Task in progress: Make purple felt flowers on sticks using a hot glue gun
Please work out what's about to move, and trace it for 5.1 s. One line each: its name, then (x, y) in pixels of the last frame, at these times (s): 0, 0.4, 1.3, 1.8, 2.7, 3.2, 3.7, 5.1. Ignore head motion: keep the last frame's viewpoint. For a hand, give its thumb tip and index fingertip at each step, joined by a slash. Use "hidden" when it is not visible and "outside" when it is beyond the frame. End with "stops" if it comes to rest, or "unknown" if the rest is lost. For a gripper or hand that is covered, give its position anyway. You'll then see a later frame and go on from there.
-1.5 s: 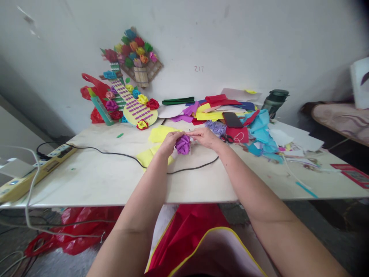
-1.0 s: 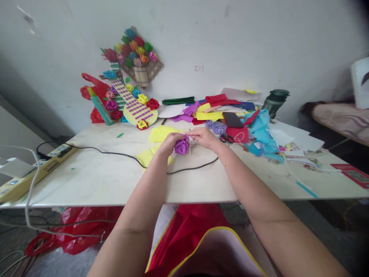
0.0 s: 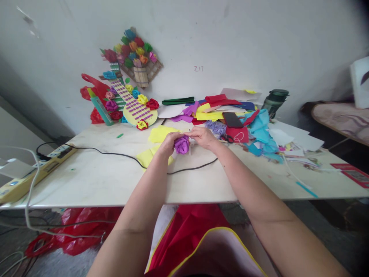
purple flower: (182, 145) (182, 145) (183, 146) (183, 146) (184, 146) (184, 145) (185, 144) (186, 135)
left hand: (183, 135)/(183, 138) (184, 135)/(182, 139) (184, 134)/(183, 137) (185, 133)/(184, 138) (187, 136)/(184, 141) (184, 136)/(184, 140) (185, 139)/(186, 140) (187, 139)/(182, 130)
right hand: (190, 135)/(182, 136) (188, 135)/(182, 134) (187, 134)/(184, 135) (188, 136)/(185, 136) (190, 138)/(185, 138) (190, 138)/(185, 136) (190, 138)/(184, 137) (193, 132)/(188, 130)

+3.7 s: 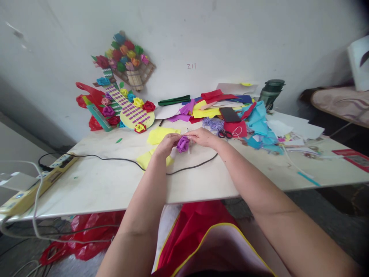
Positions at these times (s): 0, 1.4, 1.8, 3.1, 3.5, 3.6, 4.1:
purple flower: (183, 144) (184, 134) (184, 134) (185, 136) stops
thin wooden stick: (192, 135) (195, 130) (196, 130) (196, 131) (203, 131) stops
left hand: (183, 138)/(184, 140) (185, 138)/(179, 130) (184, 137)/(181, 133) (187, 139)/(182, 134) (185, 140)/(181, 131) (185, 140)/(182, 133) (184, 140)/(182, 135)
right hand: (188, 137)/(182, 136) (191, 131)/(186, 129) (192, 130)/(186, 129) (192, 132)/(188, 133) (191, 131)/(189, 135) (191, 131)/(189, 136) (192, 133)/(186, 133)

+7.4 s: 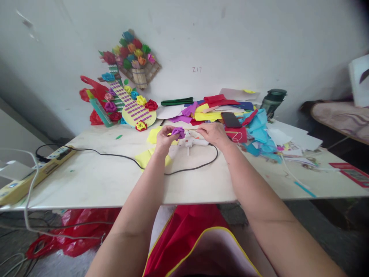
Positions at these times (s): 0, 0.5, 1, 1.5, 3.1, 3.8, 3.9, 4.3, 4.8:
purple flower: (178, 133) (176, 131) (177, 133) (180, 135) (185, 134) stops
thin wooden stick: (201, 129) (210, 129) (212, 135) (230, 148) stops
left hand: (181, 134)/(174, 130) (176, 133)/(171, 125) (177, 132)/(173, 126) (179, 134)/(174, 127) (185, 136)/(183, 131) (185, 138)/(185, 131) (185, 138)/(185, 132) (185, 138)/(185, 132) (184, 136)/(182, 133)
right hand: (197, 130)/(197, 131) (210, 129)/(210, 130) (212, 134)/(211, 134) (189, 132)/(190, 131) unknown

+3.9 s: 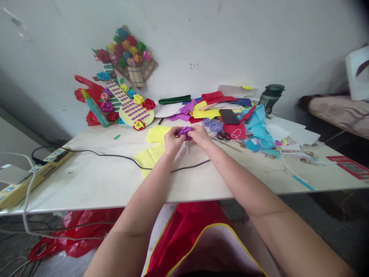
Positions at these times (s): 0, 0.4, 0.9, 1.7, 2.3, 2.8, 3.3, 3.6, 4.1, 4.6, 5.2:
purple flower: (184, 133) (185, 133) (184, 135) (185, 133) (186, 133) (181, 138) (178, 138) (176, 138) (172, 138) (174, 139) (175, 140)
left hand: (184, 136)/(184, 130) (184, 136)/(184, 130) (183, 134)/(180, 131) (185, 137)/(184, 131) (184, 134)/(182, 128) (171, 122)/(182, 130) (171, 128)/(183, 127) (169, 129)/(181, 126) (162, 129)/(177, 126) (163, 130)/(178, 127) (166, 130)/(180, 128)
right hand: (187, 133)/(185, 131) (186, 134)/(185, 132) (187, 130)/(187, 131) (183, 135)/(186, 133) (185, 134)/(186, 131) (182, 137)/(181, 134) (180, 139)/(179, 133) (182, 135)/(181, 128) (179, 139)/(174, 137) (183, 141)/(177, 139) (183, 143)/(177, 141)

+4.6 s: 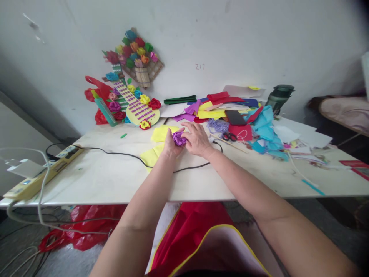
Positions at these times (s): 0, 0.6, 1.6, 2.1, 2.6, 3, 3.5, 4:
purple flower: (179, 138) (180, 140) (175, 138) (174, 137) stops
thin wooden stick: (234, 146) (234, 146) (226, 140) (222, 137) (216, 132) (204, 126) (203, 126) (188, 138)
left hand: (169, 129)/(183, 127) (172, 129)/(186, 128) (159, 132)/(176, 127) (159, 132)/(174, 127) (160, 131)/(172, 128) (160, 131)/(171, 128) stops
right hand: (188, 141)/(182, 139) (188, 143)/(182, 141) (211, 131)/(209, 129) (222, 138)/(219, 136) (219, 136)/(218, 134) (207, 128)/(205, 126) (202, 127)/(202, 131) (193, 138)/(193, 141)

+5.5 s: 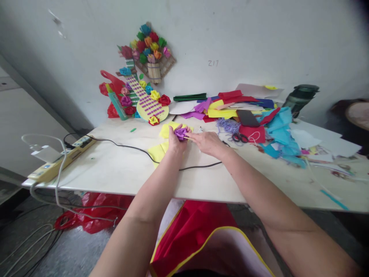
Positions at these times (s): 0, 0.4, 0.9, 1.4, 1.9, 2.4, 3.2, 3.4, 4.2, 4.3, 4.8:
purple flower: (181, 134) (181, 134) (181, 134) (180, 134) (175, 133) (187, 136) (189, 137) (189, 137) stops
thin wooden stick: (193, 139) (192, 138) (191, 139) (189, 139) (193, 139) (205, 133) (208, 133) (207, 132) (209, 132) (209, 133) (206, 133)
left hand: (169, 127)/(181, 124) (171, 126)/(181, 125) (171, 127)/(181, 125) (168, 125)/(180, 125) (164, 124)/(172, 124) (188, 122)/(191, 125) (192, 127)/(192, 129) (192, 128)/(191, 130) (194, 128)/(199, 130) (193, 125)/(198, 131) (194, 124)/(197, 127)
right hand: (194, 140)/(185, 135) (194, 140)/(184, 134) (190, 140)/(183, 135) (189, 141)/(182, 135) (194, 140)/(190, 140) (197, 133)/(197, 134) (200, 132)/(199, 133) (200, 131)/(199, 132) (201, 129)/(198, 130) (200, 130)/(197, 130) (200, 132)/(195, 134)

